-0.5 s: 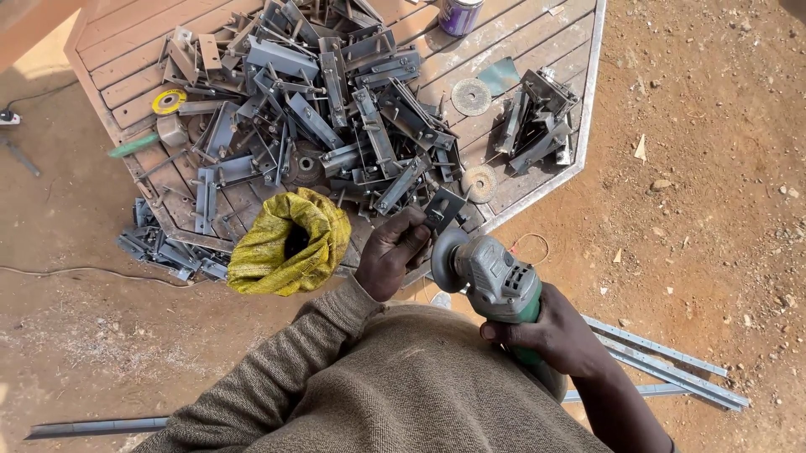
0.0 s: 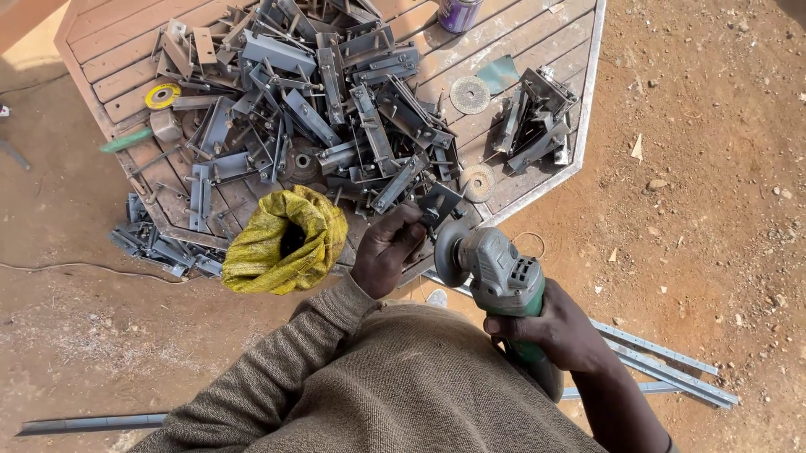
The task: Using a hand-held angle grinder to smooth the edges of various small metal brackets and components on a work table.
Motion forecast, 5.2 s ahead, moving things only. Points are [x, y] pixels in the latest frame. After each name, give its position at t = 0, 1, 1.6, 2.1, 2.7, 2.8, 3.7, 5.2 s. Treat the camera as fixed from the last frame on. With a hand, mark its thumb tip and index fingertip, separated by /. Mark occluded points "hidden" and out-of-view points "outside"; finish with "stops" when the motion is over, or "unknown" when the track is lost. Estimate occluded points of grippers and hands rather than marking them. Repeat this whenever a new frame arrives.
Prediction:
green and grey angle grinder: [506, 288] [500, 291] [498, 284] [501, 282] [531, 271] [531, 270] [501, 281] [555, 297]
grey metal bracket with bolts: [435, 211] [393, 210] [388, 206] [385, 208] [387, 194] [388, 192] [389, 188] [381, 222]
left hand: [418, 226]/[423, 231] [410, 245]/[423, 234] [408, 240]/[417, 237] [406, 235]/[409, 236] [387, 173]/[394, 174] [386, 167]/[395, 172] [397, 192]/[390, 165] [380, 211]/[385, 204]
right hand: [485, 325]/[487, 308] [479, 327]/[484, 304] [468, 317]/[482, 300] [470, 315]/[487, 295] [512, 296]/[516, 284] [508, 295]/[519, 291] [469, 311]/[490, 282] [530, 325]/[548, 306]

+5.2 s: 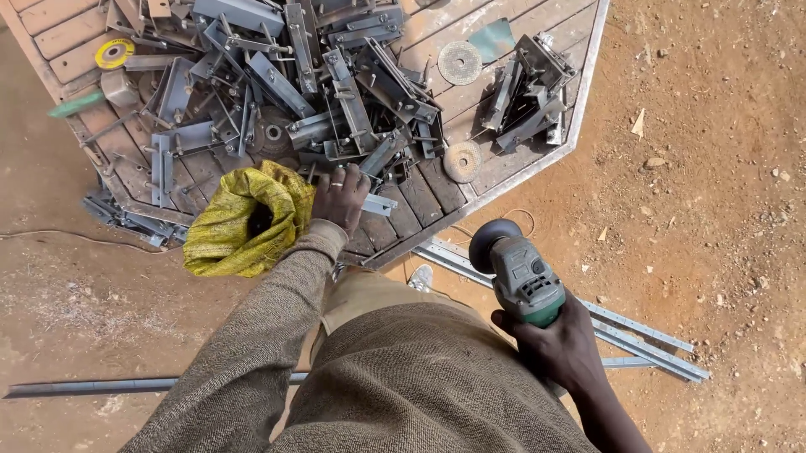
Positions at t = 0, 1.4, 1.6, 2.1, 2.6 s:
green and grey angle grinder: [528, 289] [493, 265] [504, 255] [522, 234] [536, 234]
grey metal bracket with bolts: [356, 198] [397, 210] [411, 177] [443, 150] [460, 150]
left hand: [355, 185]/[361, 177] [394, 200]/[399, 206] [412, 192]/[417, 202] [436, 177]/[446, 187] [453, 177]/[462, 186]
right hand: [499, 320]/[520, 298] [457, 294]/[483, 288] [474, 291]/[486, 268] [488, 279]/[491, 254] [510, 271]/[513, 245]

